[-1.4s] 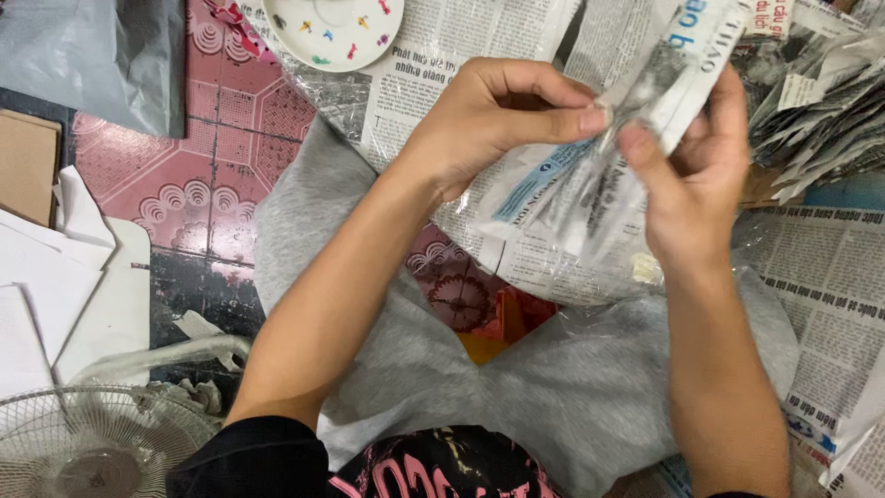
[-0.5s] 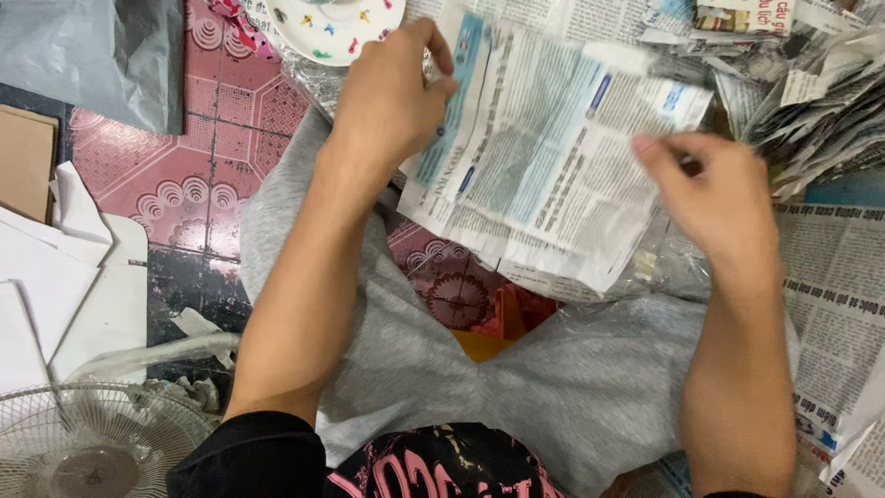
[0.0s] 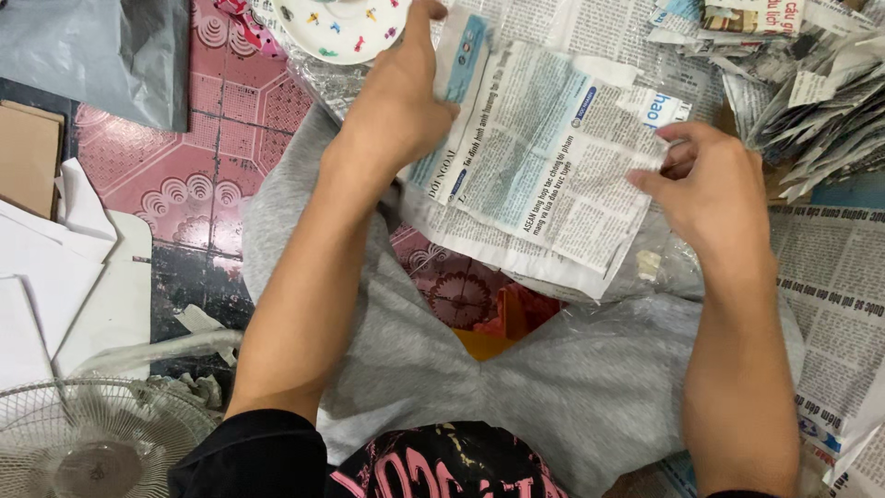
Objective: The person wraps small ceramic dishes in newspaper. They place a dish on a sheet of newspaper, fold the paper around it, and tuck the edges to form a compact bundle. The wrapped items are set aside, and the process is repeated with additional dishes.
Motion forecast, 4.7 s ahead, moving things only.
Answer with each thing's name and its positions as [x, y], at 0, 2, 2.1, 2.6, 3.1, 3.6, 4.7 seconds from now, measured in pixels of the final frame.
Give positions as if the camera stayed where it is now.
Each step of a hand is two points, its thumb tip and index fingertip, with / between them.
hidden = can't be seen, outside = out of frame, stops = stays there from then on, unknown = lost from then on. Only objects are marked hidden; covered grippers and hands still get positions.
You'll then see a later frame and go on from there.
newspaper sheet with light blue columns: [536, 155] [537, 143] [536, 141] [553, 139] [546, 166] [536, 169] [511, 175]
small white ceramic cup: hidden hidden hidden outside [557, 119] [559, 126] [538, 133]
right hand: [635, 177]/[666, 133] [561, 155]/[563, 111] [562, 158]/[563, 121] [630, 125]/[698, 71] [638, 142]/[695, 84] [603, 134]/[641, 81] [563, 131]/[594, 74]

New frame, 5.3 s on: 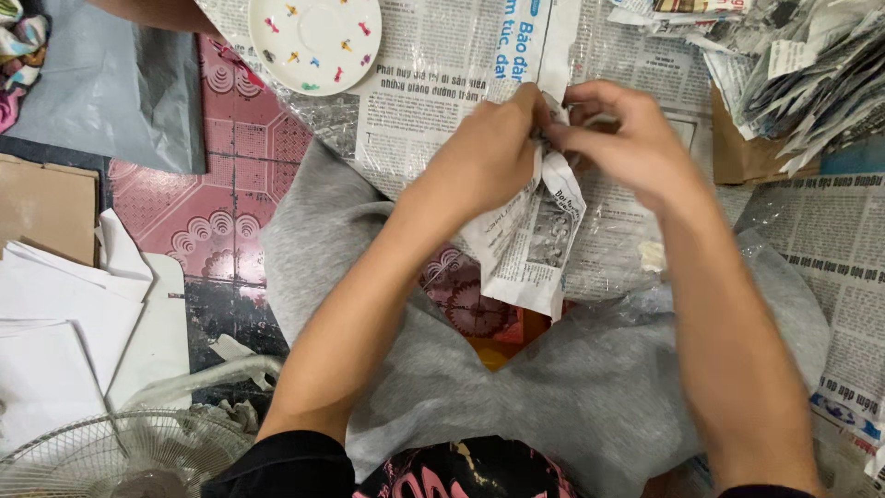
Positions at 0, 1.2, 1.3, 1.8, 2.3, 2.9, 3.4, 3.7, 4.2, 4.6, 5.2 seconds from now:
newspaper sheet with light blue columns: [536, 180] [528, 156] [528, 161] [524, 200] [523, 194] [526, 175] [533, 196] [530, 183] [582, 142] [640, 104] [579, 101]
left hand: [530, 139]/[537, 113] [527, 115]/[537, 79] [524, 121]/[537, 95] [515, 144]/[533, 133] [477, 177]/[490, 100] [542, 158]/[516, 91] [533, 109]/[555, 75] [515, 115]/[536, 121] [553, 135]/[563, 93] [609, 199]/[579, 62] [541, 116]/[548, 85]
right hand: [560, 136]/[566, 99] [559, 121]/[565, 68] [556, 124]/[572, 65] [579, 142]/[553, 128] [563, 136]/[555, 123] [570, 131]/[565, 118] [610, 147]/[615, 100] [555, 238]/[570, 150] [565, 173]/[594, 108] [650, 116]/[648, 88] [568, 131]/[654, 54]

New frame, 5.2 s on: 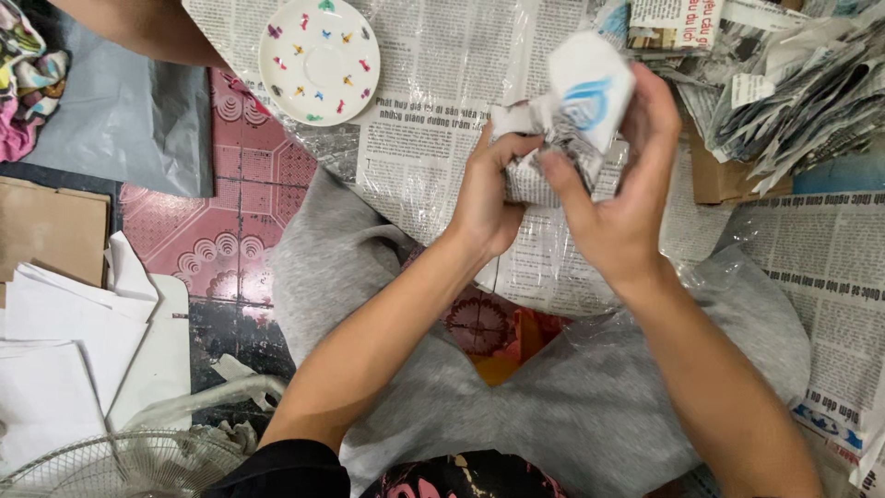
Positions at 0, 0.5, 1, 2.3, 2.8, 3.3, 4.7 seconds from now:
newspaper sheet with light blue columns: [560, 131] [535, 161] [562, 180] [552, 199] [559, 206] [565, 212] [565, 226]
left hand: [527, 144]/[534, 116] [514, 162]/[535, 116] [541, 126]/[582, 111] [531, 140]/[548, 157] [534, 138]/[536, 174] [556, 149]/[557, 184] [541, 151]/[563, 160]
right hand: [548, 159]/[622, 92] [499, 223]/[523, 173] [537, 193]/[571, 178] [591, 137]/[577, 196] [618, 128]/[576, 159] [616, 139]/[586, 177] [635, 158]/[579, 197]

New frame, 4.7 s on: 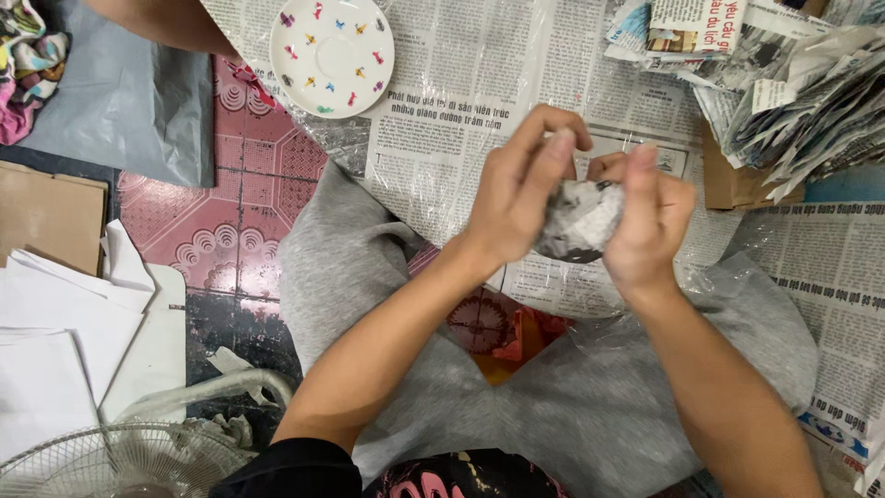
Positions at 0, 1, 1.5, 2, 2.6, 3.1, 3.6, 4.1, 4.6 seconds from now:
newspaper sheet with light blue columns: [581, 219] [602, 160] hidden hidden hidden hidden hidden hidden hidden
newspaper sheet with red and blue headlines: [694, 26] [694, 26] [694, 26] [694, 26] [694, 26] [602, 99] [573, 134] [561, 146] [567, 152]
left hand: [561, 140]/[581, 150] [619, 92]/[613, 63] [601, 79]/[597, 49] [594, 120]/[585, 87] [559, 182]/[544, 141] [567, 141]/[528, 76] [530, 123]/[542, 111] [547, 159]/[535, 151] [487, 114]/[460, 53]
right hand: [657, 150]/[594, 189] [619, 157]/[595, 153] unknown

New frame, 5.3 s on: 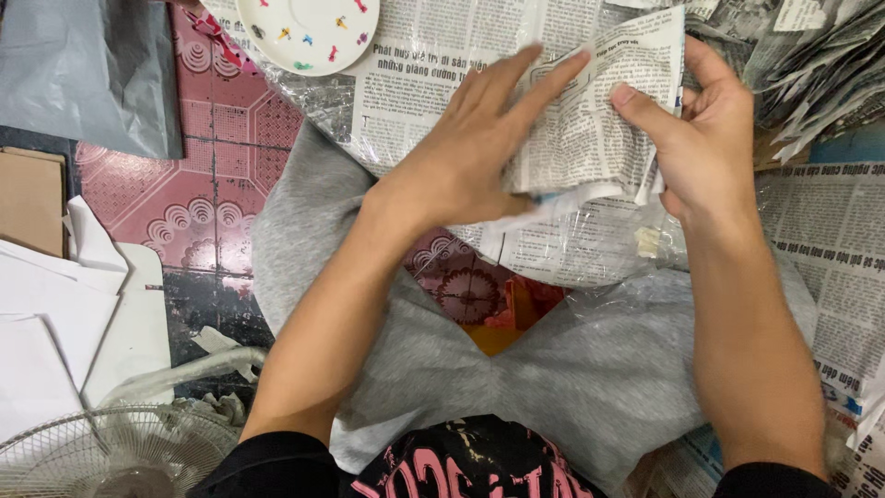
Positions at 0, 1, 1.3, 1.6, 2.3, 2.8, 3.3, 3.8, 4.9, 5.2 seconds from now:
newspaper sheet with red and blue headlines: [595, 122] [510, 93] [522, 140] [542, 147] [555, 123] [565, 130] [545, 113] [532, 118] [595, 139] [590, 123]
left hand: [545, 212]/[574, 63] [445, 34]/[429, 34] [422, 83]/[413, 81] [407, 187]/[383, 140] [382, 148]/[367, 55] [574, 188]/[565, 89] [529, 220]/[564, 104] [496, 195]/[532, 74] [493, 149]/[459, 28] [500, 170]/[527, 116]
right hand: [619, 89]/[643, 37] [511, 196]/[524, 94] [632, 125]/[636, 61] [715, 83]/[747, 22] [681, 91]/[723, 23] [588, 75]/[597, 41] outside unknown

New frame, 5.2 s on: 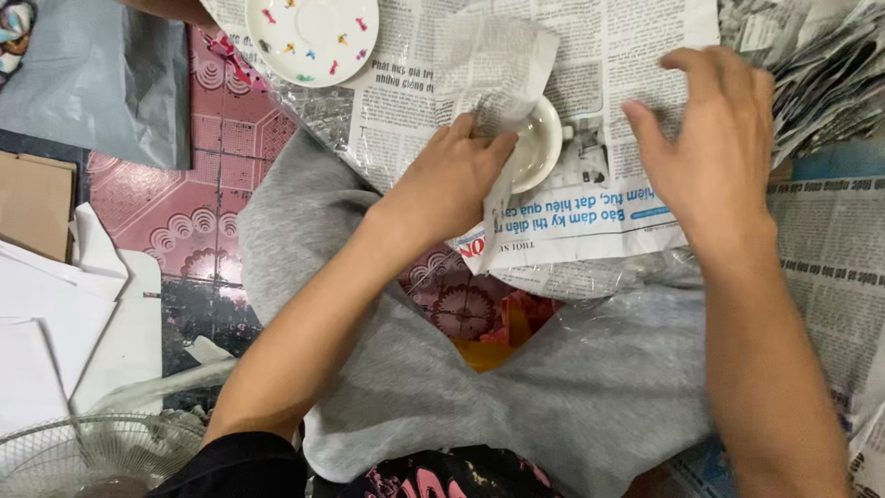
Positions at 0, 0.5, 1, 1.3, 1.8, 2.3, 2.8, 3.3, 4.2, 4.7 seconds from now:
newspaper sheet with red and blue headlines: [581, 131] [577, 127] [511, 154] [507, 152] [519, 159] [518, 173] [522, 181] [517, 189] [526, 201] [509, 243]
left hand: [492, 173]/[519, 121] [493, 140]/[410, 27] [480, 125]/[438, 47] [494, 117]/[468, 61] [492, 123]/[493, 95] [486, 114]/[508, 98] [500, 127]/[508, 101] [496, 127]/[507, 97] [492, 136]/[511, 101] [507, 180]/[533, 154]
right hand: [629, 106]/[668, 62] [642, 102]/[693, 12] [507, 162]/[496, 151] [500, 170]/[493, 157] [538, 122]/[542, 43] [555, 129]/[535, 99] [524, 141]/[528, 112] [521, 136]/[544, 78] [618, 114]/[619, 63] [541, 244]/[546, 216]

